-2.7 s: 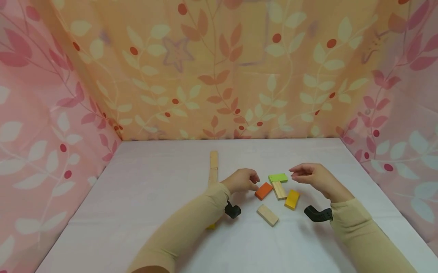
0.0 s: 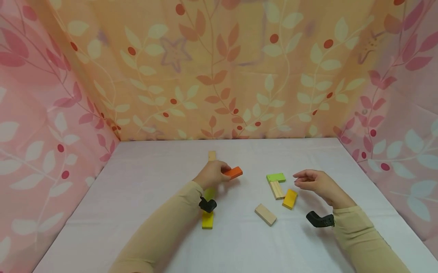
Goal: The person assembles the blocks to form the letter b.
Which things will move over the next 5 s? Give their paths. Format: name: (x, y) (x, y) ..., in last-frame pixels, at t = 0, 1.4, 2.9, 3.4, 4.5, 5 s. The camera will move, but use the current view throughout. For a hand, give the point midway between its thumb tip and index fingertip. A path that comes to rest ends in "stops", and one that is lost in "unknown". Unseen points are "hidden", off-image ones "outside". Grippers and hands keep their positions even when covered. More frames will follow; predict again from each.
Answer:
red-orange block: (233, 173) (226, 179) stops
left hand: (231, 177) (222, 181) (203, 211) (202, 226) (204, 226) (205, 209)

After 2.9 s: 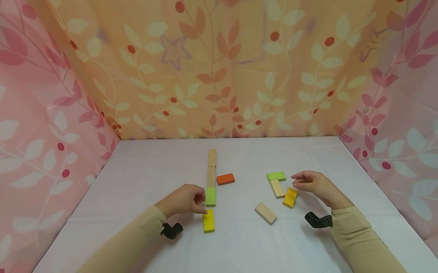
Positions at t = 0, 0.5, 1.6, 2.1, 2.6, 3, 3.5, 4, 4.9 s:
left hand: (203, 210) (202, 225) (204, 225) (205, 208) (213, 183) (220, 182) (219, 182) (218, 181) (217, 180)
right hand: (293, 182) (294, 183) (294, 183) (292, 180) (285, 177) stops

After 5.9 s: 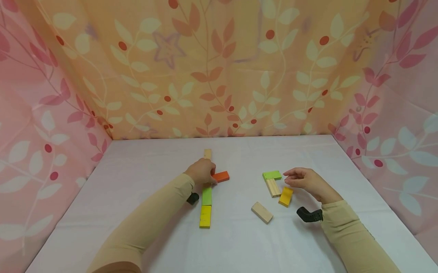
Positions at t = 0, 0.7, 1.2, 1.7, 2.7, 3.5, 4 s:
golden yellow block: (286, 196) (286, 196) (286, 196) (285, 196) (287, 195) (288, 190) (277, 181)
right hand: (285, 179) (285, 180) (287, 183) (287, 192) (283, 196) (285, 194) (274, 182)

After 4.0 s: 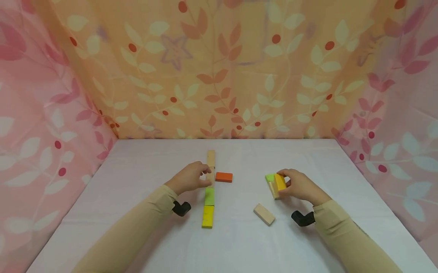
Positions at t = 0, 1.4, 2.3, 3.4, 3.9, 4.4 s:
golden yellow block: (280, 183) (243, 183) (238, 184) (239, 181) stops
left hand: (210, 180) (203, 184) stops
right hand: (277, 184) (241, 185) (236, 187) (239, 183) (239, 182) (252, 177)

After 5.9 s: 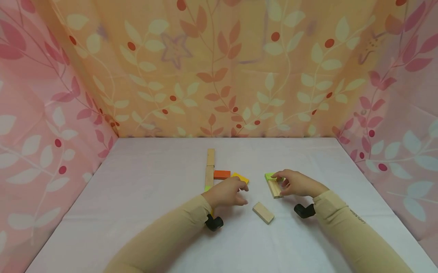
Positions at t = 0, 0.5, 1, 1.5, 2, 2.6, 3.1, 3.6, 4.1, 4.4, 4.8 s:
plain wooden block: (264, 212) (264, 212) (264, 212) (260, 211) (256, 204) (255, 198) (255, 195) stops
left hand: (246, 199) (257, 209) (259, 211) (253, 212) (250, 206) (250, 197) (250, 192) (256, 189) (255, 197) stops

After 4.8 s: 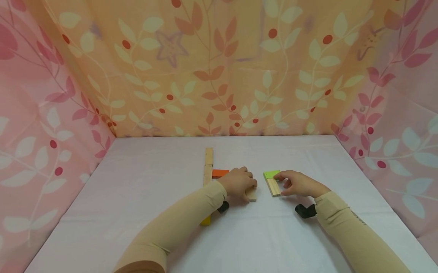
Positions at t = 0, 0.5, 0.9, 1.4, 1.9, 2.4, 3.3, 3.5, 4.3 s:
striped-grain wooden block: (274, 187) (274, 187) (274, 187) (273, 187) (274, 189) (273, 188) (250, 188) (244, 189) (230, 207)
left hand: (252, 196) (253, 197) (252, 192) (242, 183) (229, 182) (225, 186) (228, 197) (228, 199) (211, 200)
right hand: (277, 187) (275, 188) (275, 188) (274, 189) (274, 191) (272, 190) (247, 189) (240, 191) (226, 211)

